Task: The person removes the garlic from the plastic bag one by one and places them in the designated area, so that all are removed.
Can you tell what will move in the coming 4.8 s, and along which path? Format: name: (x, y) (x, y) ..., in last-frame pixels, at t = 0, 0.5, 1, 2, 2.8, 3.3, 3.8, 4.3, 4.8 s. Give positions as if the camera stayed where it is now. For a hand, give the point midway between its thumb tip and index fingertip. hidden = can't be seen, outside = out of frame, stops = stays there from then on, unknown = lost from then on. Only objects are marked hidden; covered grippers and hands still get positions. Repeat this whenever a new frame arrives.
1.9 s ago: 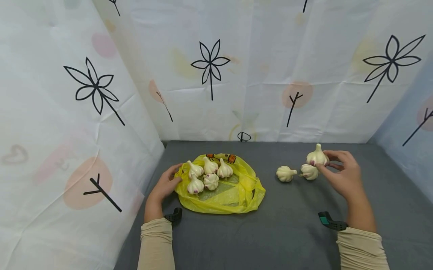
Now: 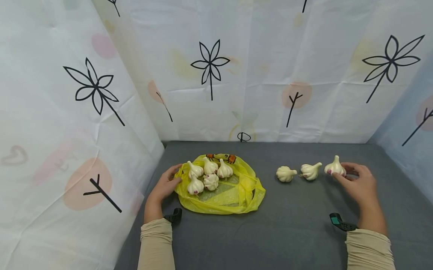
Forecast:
white garlic bulb: (335, 169) (332, 171) (329, 171) (328, 173) stops
right hand: (339, 170) (335, 172) (333, 174) (334, 175) (337, 173) (338, 172) (340, 170) (333, 164) (326, 161)

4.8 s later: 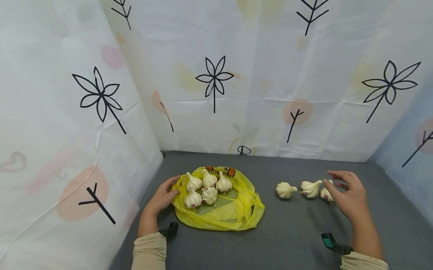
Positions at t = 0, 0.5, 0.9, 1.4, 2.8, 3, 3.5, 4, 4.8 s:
right hand: (327, 178) (307, 177) (287, 179) (264, 181) (226, 179) stops

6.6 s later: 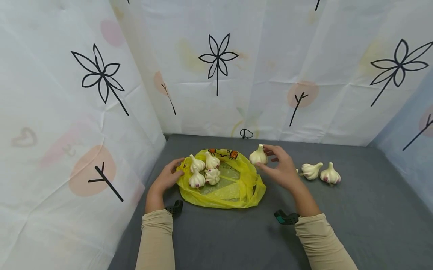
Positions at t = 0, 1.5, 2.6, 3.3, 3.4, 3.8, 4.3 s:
white garlic bulb: (258, 157) (316, 157) (352, 167) (352, 174) (352, 175) (349, 175) (347, 175)
right hand: (259, 156) (321, 156) (356, 165) (361, 171) (360, 173) (356, 173) (355, 173)

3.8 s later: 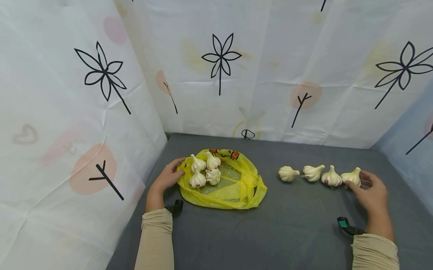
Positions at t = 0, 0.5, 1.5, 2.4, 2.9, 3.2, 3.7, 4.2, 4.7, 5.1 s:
white garlic bulb: (213, 176) (213, 176) (213, 176) (213, 176) (213, 176) (213, 176) (213, 177) (213, 177) (219, 173) (231, 170)
right hand: (358, 177) (357, 176) (334, 158) (256, 155) (231, 165) (218, 172) (209, 178) (209, 179) (216, 176) (230, 173)

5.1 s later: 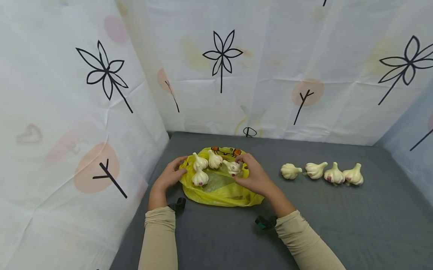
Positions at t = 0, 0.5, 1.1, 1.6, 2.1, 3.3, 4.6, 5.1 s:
white garlic bulb: (233, 168) (254, 169) (290, 171) (325, 176) (352, 183) (358, 190) (361, 192) (361, 192)
right hand: (232, 171) (255, 172) (292, 177) (327, 180) (353, 187) (361, 191) (354, 174) (302, 165)

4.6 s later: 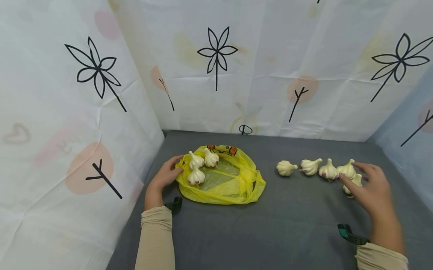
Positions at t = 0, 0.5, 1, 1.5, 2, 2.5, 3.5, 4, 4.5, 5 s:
white garlic bulb: (211, 158) (211, 158) (211, 158) (211, 158) (211, 158) (211, 158) (210, 159) (212, 159) (216, 157) (227, 157)
right hand: (348, 170) (297, 162) (256, 164) (233, 164) (216, 161) (210, 159) (209, 160) (211, 160) (216, 158) (227, 158)

